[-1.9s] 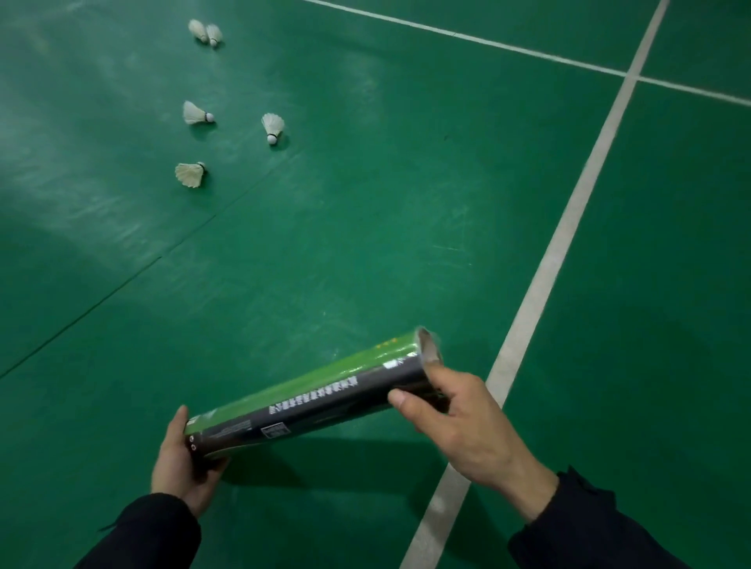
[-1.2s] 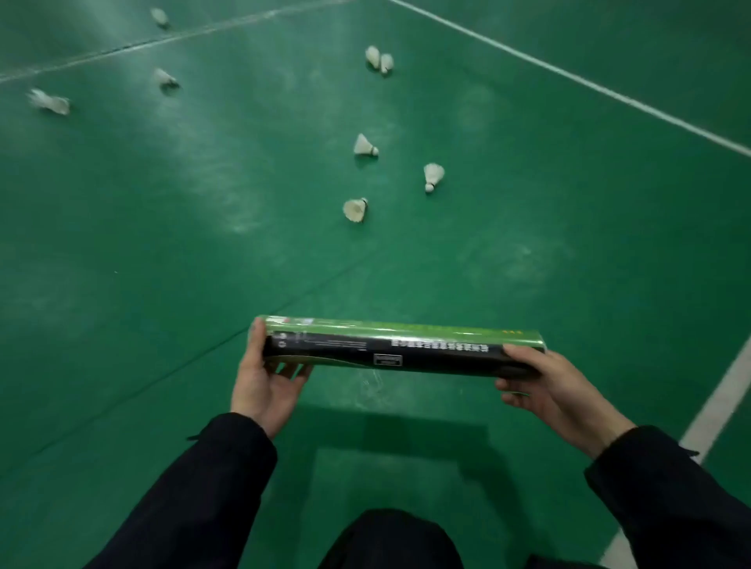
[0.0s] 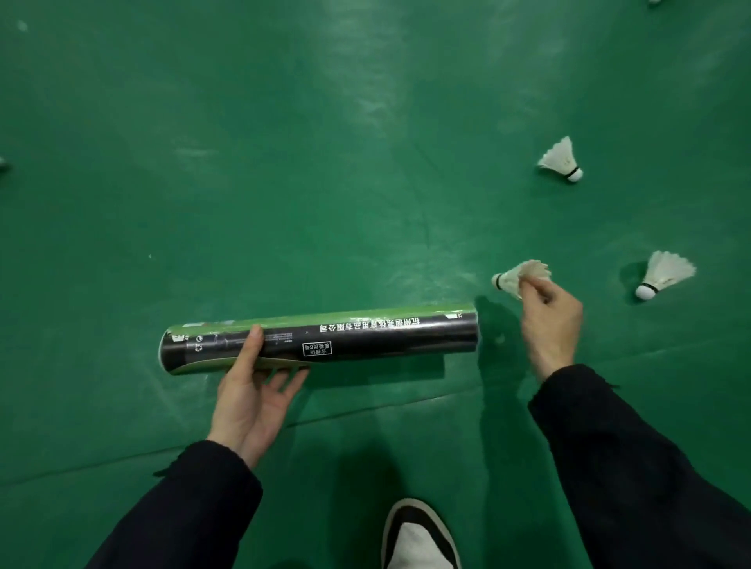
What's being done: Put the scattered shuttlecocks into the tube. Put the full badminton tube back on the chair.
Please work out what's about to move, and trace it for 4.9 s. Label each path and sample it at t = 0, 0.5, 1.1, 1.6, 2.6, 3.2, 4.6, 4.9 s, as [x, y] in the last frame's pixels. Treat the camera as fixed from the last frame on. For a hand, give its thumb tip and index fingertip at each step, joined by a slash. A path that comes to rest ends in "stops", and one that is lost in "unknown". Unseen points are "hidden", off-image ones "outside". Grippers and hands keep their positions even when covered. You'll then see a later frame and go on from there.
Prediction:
green and black shuttlecock tube: [319, 338] outside hidden hidden hidden hidden hidden hidden

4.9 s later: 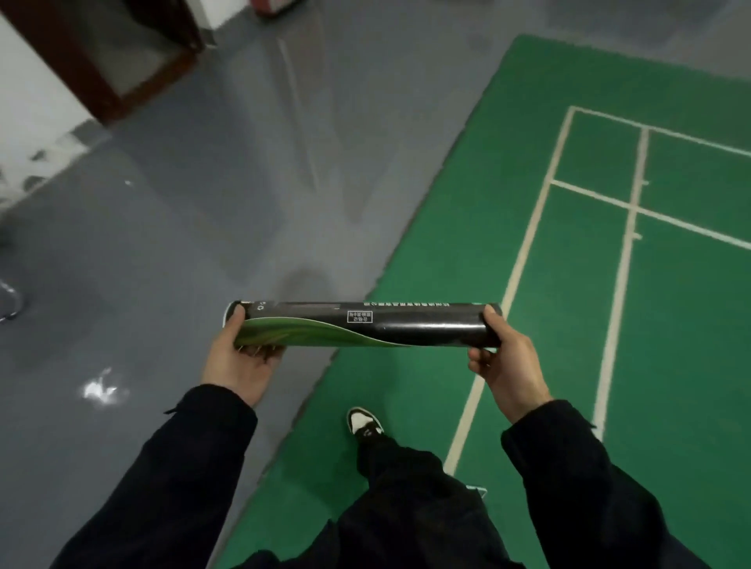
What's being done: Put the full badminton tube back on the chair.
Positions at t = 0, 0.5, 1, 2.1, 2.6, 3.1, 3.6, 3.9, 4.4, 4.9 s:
green and black shuttlecock tube: [361, 325] [104, 244] outside outside outside outside outside outside outside outside
left hand: [248, 308]/[260, 315] outside outside outside outside outside outside outside outside outside
right hand: [482, 313]/[471, 321] [190, 182]/[195, 198] outside outside outside outside outside outside outside outside

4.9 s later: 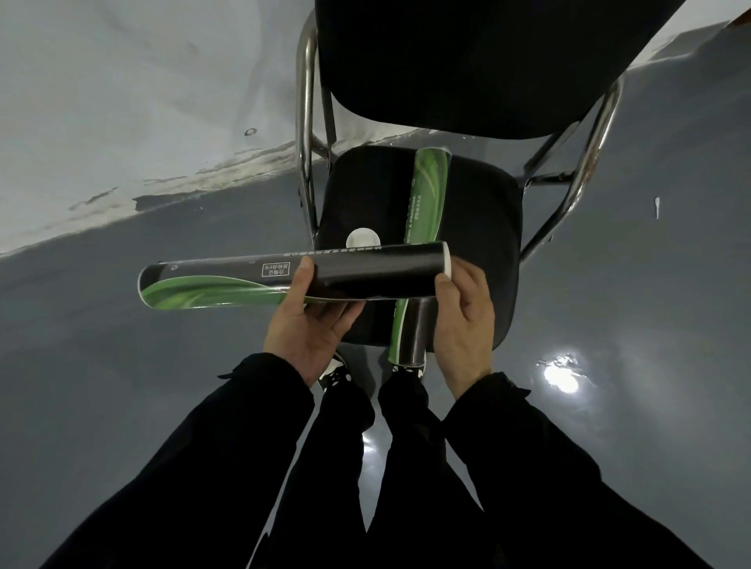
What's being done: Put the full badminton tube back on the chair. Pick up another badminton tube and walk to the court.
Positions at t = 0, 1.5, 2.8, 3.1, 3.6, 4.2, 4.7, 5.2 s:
green and black shuttlecock tube: [296, 277] [350, 297] [466, 299] [508, 282] [489, 247] [463, 258] stops
green and black shuttlecock tube: [422, 237] [422, 237] [422, 237] [422, 237] [417, 261] [405, 297] [452, 326] outside
white round tube cap: [447, 263] hidden hidden hidden hidden hidden hidden outside
left hand: [318, 264]/[330, 273] [219, 294]/[231, 297] [376, 233]/[360, 225] [417, 293]/[409, 281] [426, 332]/[394, 303] [365, 400]/[343, 353] [362, 443]/[358, 365] outside
right hand: [442, 275]/[430, 258] [475, 272]/[471, 265] [524, 385]/[539, 341] [508, 357]/[532, 340] [469, 308]/[499, 301] [533, 270]/[526, 240] [556, 426]/[607, 358] outside

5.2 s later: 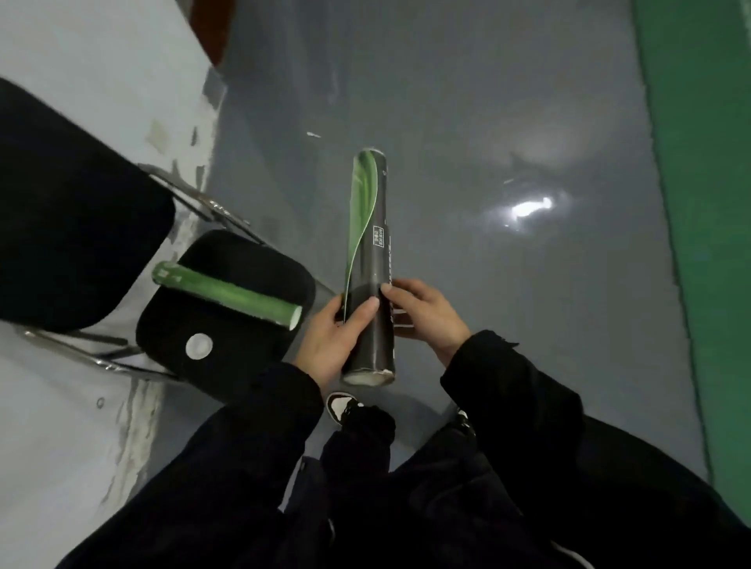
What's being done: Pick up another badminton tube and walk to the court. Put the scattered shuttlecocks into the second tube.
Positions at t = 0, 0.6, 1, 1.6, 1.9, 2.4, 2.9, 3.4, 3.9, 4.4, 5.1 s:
green and black shuttlecock tube: [370, 265] outside outside outside outside outside outside outside outside outside outside
left hand: [380, 301]/[372, 298] outside outside outside outside outside outside outside outside outside outside
right hand: [380, 290]/[381, 289] outside outside outside outside outside outside outside outside outside outside

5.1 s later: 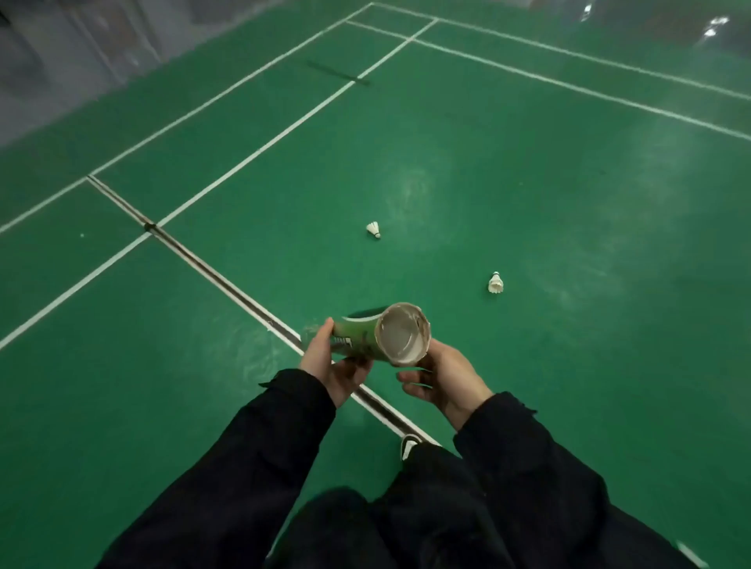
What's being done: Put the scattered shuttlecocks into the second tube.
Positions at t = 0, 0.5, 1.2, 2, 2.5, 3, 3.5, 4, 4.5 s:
green and black shuttlecock tube: [366, 336] [346, 200] [345, 209] [351, 182] [412, 165] [457, 214] [479, 234] [467, 233] [464, 232]
white feather shuttlecock: [373, 230] [373, 230] [373, 230] [383, 169] hidden hidden hidden hidden hidden
white feather shuttlecock: [495, 283] [495, 283] [495, 283] [495, 283] [495, 283] [495, 283] [497, 282] [491, 250] hidden
left hand: [335, 319]/[352, 338] [341, 183]/[356, 194] [351, 203]/[351, 214] [356, 172]/[360, 185] [417, 156]/[417, 176] [465, 210]/[460, 223] [485, 231]/[479, 240] [474, 227]/[472, 237] [470, 225]/[467, 237]
right hand: [411, 342]/[396, 350] [361, 168]/[355, 169] [375, 208]/[374, 211] [383, 172]/[383, 168] [419, 164]/[420, 160] [498, 228]/[494, 229] [493, 278]/[495, 284] [489, 251]/[490, 251] [466, 242]/[469, 247]

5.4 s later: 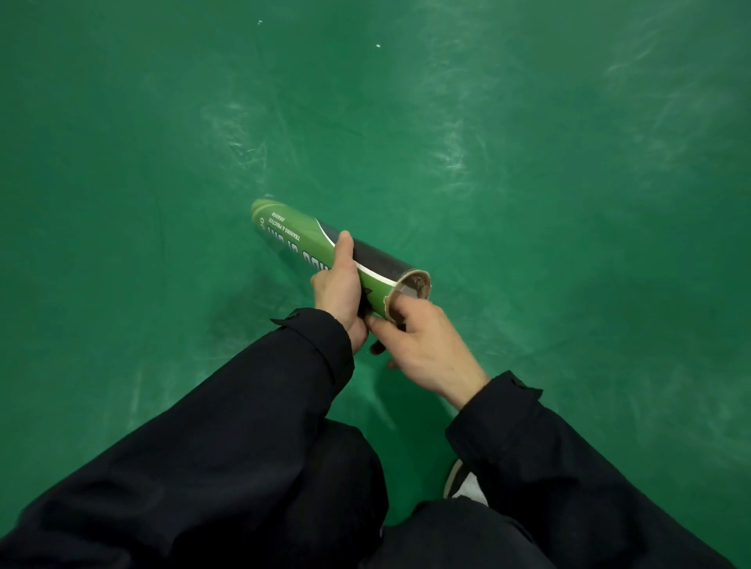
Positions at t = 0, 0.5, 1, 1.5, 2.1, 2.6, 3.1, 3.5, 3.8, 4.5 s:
green and black shuttlecock tube: [340, 258] [346, 265] [352, 270] [402, 280] hidden hidden hidden hidden hidden outside
left hand: [350, 235]/[354, 262] [360, 243]/[357, 272] [372, 251]/[365, 273] [416, 264]/[429, 292] unknown
right hand: [369, 316]/[373, 324] [361, 319]/[363, 326] [367, 317]/[370, 317] [472, 324]/[462, 327] unknown

